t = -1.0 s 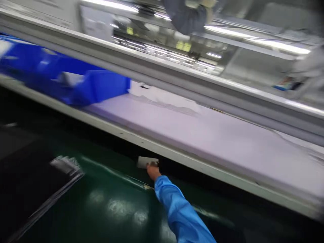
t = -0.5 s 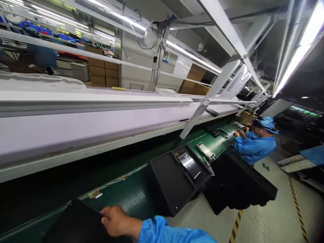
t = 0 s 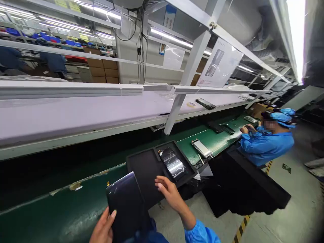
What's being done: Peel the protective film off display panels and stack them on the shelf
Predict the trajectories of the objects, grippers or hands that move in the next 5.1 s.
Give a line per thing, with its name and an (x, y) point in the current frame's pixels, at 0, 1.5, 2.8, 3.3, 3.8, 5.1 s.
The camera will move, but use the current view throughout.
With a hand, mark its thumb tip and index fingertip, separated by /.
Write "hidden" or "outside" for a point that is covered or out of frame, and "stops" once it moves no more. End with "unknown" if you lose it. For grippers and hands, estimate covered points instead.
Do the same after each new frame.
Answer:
clear glass panel with film: (201, 148) (201, 148) (201, 148) (203, 149) hidden (215, 166)
right hand: (156, 187)/(153, 180) (174, 175)/(172, 166) (208, 158)/(205, 152) (204, 159)/(203, 150) unknown

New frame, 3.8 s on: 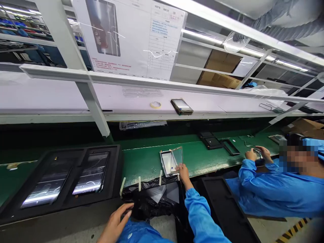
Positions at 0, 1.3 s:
left hand: (131, 210)/(136, 204) (120, 194)/(130, 187)

